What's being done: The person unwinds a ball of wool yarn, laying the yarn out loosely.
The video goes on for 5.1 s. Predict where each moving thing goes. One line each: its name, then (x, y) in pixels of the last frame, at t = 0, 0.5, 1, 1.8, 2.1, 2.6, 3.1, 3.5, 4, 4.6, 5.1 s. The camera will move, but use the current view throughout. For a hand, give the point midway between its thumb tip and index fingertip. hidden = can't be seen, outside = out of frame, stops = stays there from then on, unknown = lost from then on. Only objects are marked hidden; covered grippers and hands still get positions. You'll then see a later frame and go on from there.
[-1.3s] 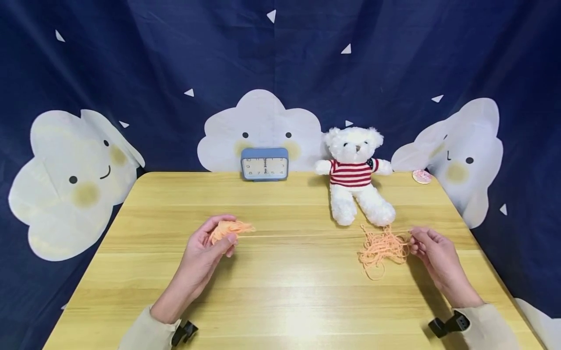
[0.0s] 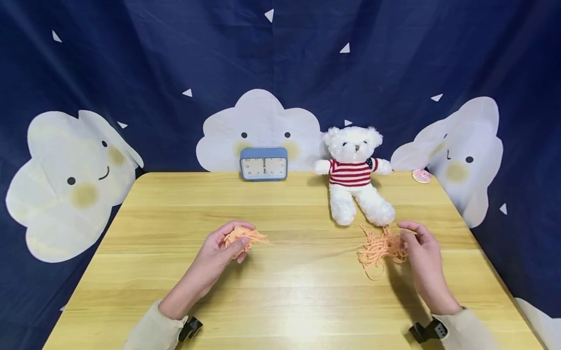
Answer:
loose orange yarn: (381, 249) (386, 247) (383, 248) (373, 254) (380, 248) (382, 248) (381, 248) (381, 248) (371, 255) (382, 248) (385, 246)
right hand: (397, 228) (322, 235) (292, 255) (380, 222) (406, 215) (419, 218) (405, 230) (400, 232) (367, 225) (297, 248) (319, 251)

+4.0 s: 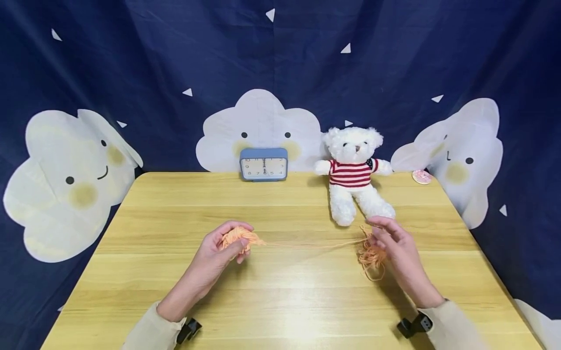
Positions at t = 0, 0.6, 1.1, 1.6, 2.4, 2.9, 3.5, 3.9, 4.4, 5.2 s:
orange yarn ball: (239, 238) (242, 237) (242, 236) (240, 237) (238, 237) (233, 236) (232, 228) (232, 226) (228, 225) (234, 225)
loose orange yarn: (372, 256) (383, 248) (386, 246) (370, 257) (379, 249) (379, 249) (379, 249) (380, 249) (380, 249) (387, 248)
left hand: (249, 235) (251, 235) (252, 235) (250, 236) (247, 235) (241, 231) (234, 226) (233, 225) (234, 222) (240, 223)
right hand: (368, 226) (298, 248) (319, 252) (360, 233) (401, 227) (403, 229) (402, 233) (402, 235) (400, 237) (343, 237)

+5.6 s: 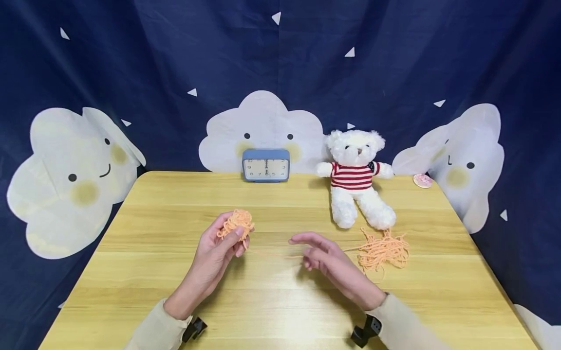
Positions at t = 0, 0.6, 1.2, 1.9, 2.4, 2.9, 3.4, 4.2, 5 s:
orange yarn ball: (238, 224) (235, 224) (231, 228) (221, 232) (223, 231) (221, 229) (221, 225) (219, 229) (216, 231)
loose orange yarn: (383, 251) (383, 251) (387, 250) (394, 249) (370, 258) (377, 250) (380, 251) stops
left hand: (243, 222) (241, 223) (238, 219) (236, 224) (235, 225) (232, 223) (227, 221) stops
right hand: (297, 249) (299, 263) (328, 249) (350, 240) (375, 230) (399, 227) (409, 230) (410, 236) (408, 238)

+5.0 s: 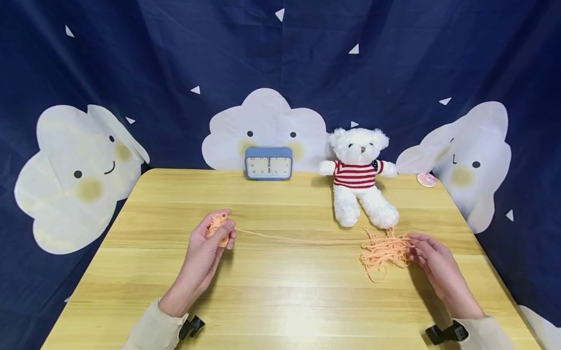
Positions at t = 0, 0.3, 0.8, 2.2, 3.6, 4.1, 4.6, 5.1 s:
loose orange yarn: (386, 250) (380, 253) (380, 253) (386, 250) (396, 248) (371, 257) (376, 254) (379, 254)
right hand: (411, 238) (415, 233) (374, 229) (283, 244) (341, 227) (369, 225) (385, 227) (391, 229)

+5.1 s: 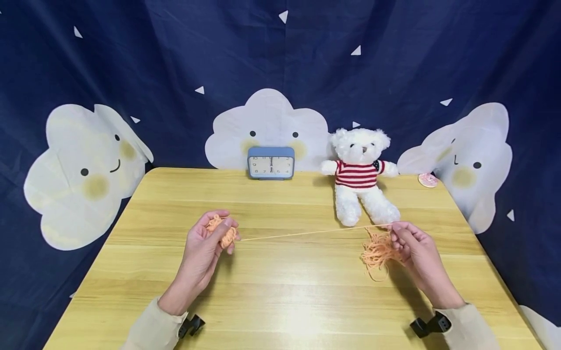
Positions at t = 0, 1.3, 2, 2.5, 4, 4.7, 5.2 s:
orange yarn ball: (222, 230) (224, 224) (228, 223) (222, 221) (234, 219) stops
loose orange yarn: (380, 251) (382, 249) (386, 249) (386, 248) (388, 247) (400, 244) (380, 251)
right hand: (392, 228) (396, 227) (410, 225) (411, 233) (291, 244) (341, 237) (382, 220)

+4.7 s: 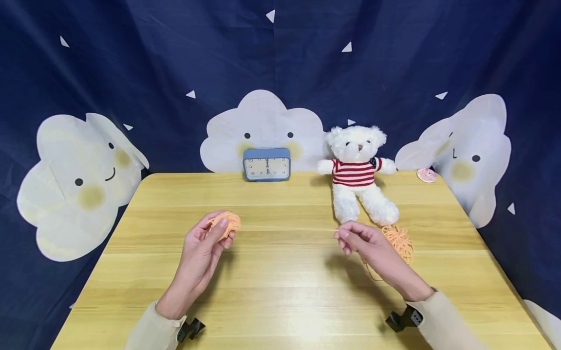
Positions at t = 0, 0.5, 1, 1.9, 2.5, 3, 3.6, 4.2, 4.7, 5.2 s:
orange yarn ball: (226, 224) (227, 226) (224, 224) (215, 223) (218, 222) (230, 223) (236, 227) (233, 230) (230, 230) (221, 229)
loose orange yarn: (397, 243) (377, 251) (384, 246) (386, 246) (387, 246) (378, 249) (378, 249) (386, 244) (366, 257) (377, 248)
right hand: (337, 238) (378, 220) (398, 216) (417, 227) (408, 240) (369, 225) (287, 237) (317, 241) (357, 222) (393, 213)

